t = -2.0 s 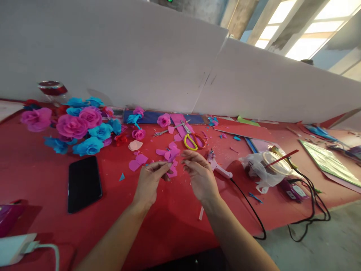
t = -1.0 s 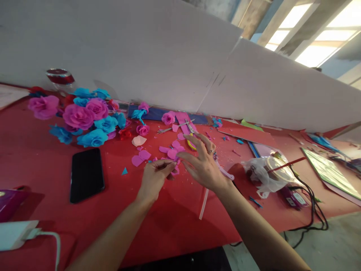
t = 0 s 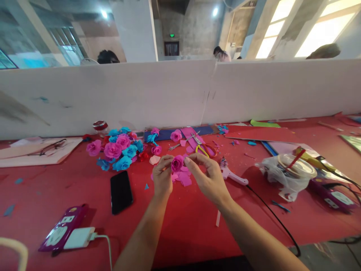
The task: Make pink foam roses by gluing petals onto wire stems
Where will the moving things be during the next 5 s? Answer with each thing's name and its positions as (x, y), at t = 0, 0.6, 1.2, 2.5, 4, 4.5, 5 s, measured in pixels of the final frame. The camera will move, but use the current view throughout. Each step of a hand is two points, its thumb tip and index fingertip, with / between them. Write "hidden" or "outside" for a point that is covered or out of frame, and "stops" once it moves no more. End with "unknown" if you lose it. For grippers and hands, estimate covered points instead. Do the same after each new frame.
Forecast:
pink foam rose on a wire stem: (177, 163) (163, 162) (161, 156) (174, 173) (168, 160) (168, 167) (172, 170)
left hand: (176, 162)/(175, 162) (172, 163)/(170, 161) (172, 162)/(173, 159) (180, 170)/(183, 166) (177, 165)/(178, 166) (179, 167)/(179, 168) (180, 168)/(182, 168)
right hand: (187, 160)/(184, 166) (181, 163)/(177, 160) (185, 169)/(179, 167) (188, 168)/(180, 169) (187, 168)/(180, 167) (185, 170)/(179, 170) (187, 170)/(179, 171)

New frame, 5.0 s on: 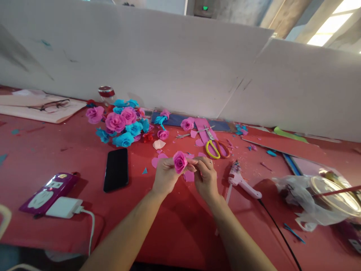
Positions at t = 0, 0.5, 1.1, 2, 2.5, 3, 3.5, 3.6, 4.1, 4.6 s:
pink foam rose on a wire stem: (179, 162) (181, 161) (166, 142) (156, 134) (162, 136) (153, 140) (152, 139) (152, 139) (160, 142) (169, 147)
left hand: (192, 163)/(193, 164) (193, 165)/(195, 163) (179, 152)/(178, 152) (161, 142)/(163, 144) (165, 145)/(166, 144) (152, 152)/(154, 151) (150, 151)/(151, 150) (150, 151)/(151, 150) (157, 153)/(160, 154) (177, 165)/(176, 158)
right hand: (196, 166)/(188, 165) (199, 166)/(190, 162) (192, 166)/(186, 161) (180, 172)/(175, 171) (187, 168)/(183, 169) (239, 183)/(234, 179) (192, 164)/(191, 162) (194, 163)/(192, 162) (187, 166)/(183, 159) (184, 165)/(185, 169)

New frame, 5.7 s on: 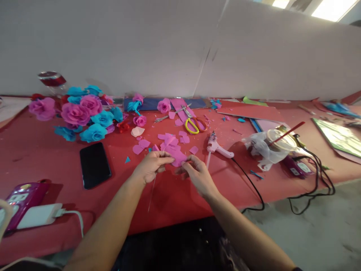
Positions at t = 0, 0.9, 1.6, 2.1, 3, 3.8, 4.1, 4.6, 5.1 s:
pink hot glue gun: (217, 147) (215, 146) (221, 157) (201, 173) (202, 169) (204, 168) (203, 174) (205, 175) (215, 147)
pink foam petal: (178, 157) (177, 170) stops
left hand: (175, 161)/(172, 159) (175, 171)/(173, 165) stops
right hand: (182, 161)/(184, 163) (219, 157)/(217, 145) (221, 165)/(221, 168) (204, 179)/(210, 190) (204, 176)/(211, 186) (204, 175)/(214, 187) (204, 181)/(211, 192) (205, 182)/(214, 193) (216, 154)/(218, 151)

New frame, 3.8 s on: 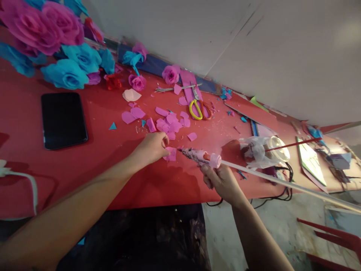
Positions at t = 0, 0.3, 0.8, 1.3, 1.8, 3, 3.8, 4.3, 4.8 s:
pink foam rose on a wire stem: (151, 125) (151, 125) (151, 125) (150, 125) (164, 126) (165, 77) (135, 73) (154, 72) (171, 71)
pink hot glue gun: (202, 158) (200, 164) (202, 166) (217, 140) (219, 134) stops
pink foam petal: (170, 154) (171, 154) (171, 153) (169, 153) (170, 138) (205, 71) (185, 75) (188, 70) (203, 66)
left hand: (166, 152)/(167, 146) (168, 151)/(167, 146) (168, 151)/(167, 147) (167, 150)/(165, 144) (170, 144)/(166, 132) (163, 86)/(162, 87) (150, 73)/(144, 73) unknown
right hand: (200, 165)/(206, 179) (198, 171)/(202, 183) (199, 173)/(205, 185) (216, 146)/(217, 144) (180, 139)/(174, 133) (215, 73)/(207, 79) (194, 78)/(191, 79) (194, 77)/(193, 74) (206, 74)/(203, 68)

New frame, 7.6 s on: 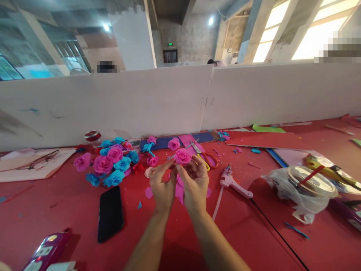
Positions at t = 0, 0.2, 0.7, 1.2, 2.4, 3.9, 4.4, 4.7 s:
pink foam rose on a wire stem: (182, 157) (183, 156) (181, 158) (174, 158) (178, 156) (168, 170) (151, 167) (140, 166)
pink foam petal: (184, 157) (185, 156) (183, 158) (176, 159) hidden hidden hidden hidden
left hand: (175, 167)/(174, 161) (179, 167)/(176, 153) (173, 166)/(173, 162) (173, 171)/(171, 166) (176, 172)/(173, 164) (163, 169)/(163, 165) (149, 170)/(148, 168) unknown
right hand: (180, 166)/(190, 157) (181, 165)/(193, 155) (180, 167)/(193, 155) (179, 171)/(189, 158) (179, 168)/(182, 166) (173, 173)/(175, 168) (174, 172)/(174, 170) (180, 168)/(180, 167)

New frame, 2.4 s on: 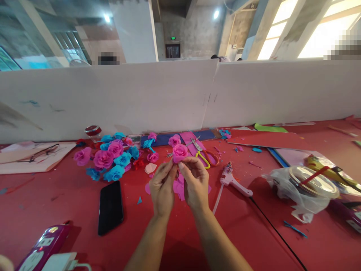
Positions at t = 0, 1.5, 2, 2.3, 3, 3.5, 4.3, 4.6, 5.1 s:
pink foam rose on a wire stem: (180, 153) (169, 166) (151, 163) (140, 162) (106, 158) (147, 160) (151, 163) stops
pink foam petal: hidden hidden hidden hidden hidden (189, 174) (167, 179) stops
left hand: (177, 169)/(174, 161) (164, 165)/(164, 162) (150, 166)/(149, 164) unknown
right hand: (180, 165)/(183, 162) (174, 170)/(176, 165) (175, 168)/(175, 166) (181, 165)/(181, 164) (185, 181)/(185, 177) (187, 175)/(185, 174) (170, 180)/(170, 182) (172, 181)/(173, 181) (172, 180)/(174, 183)

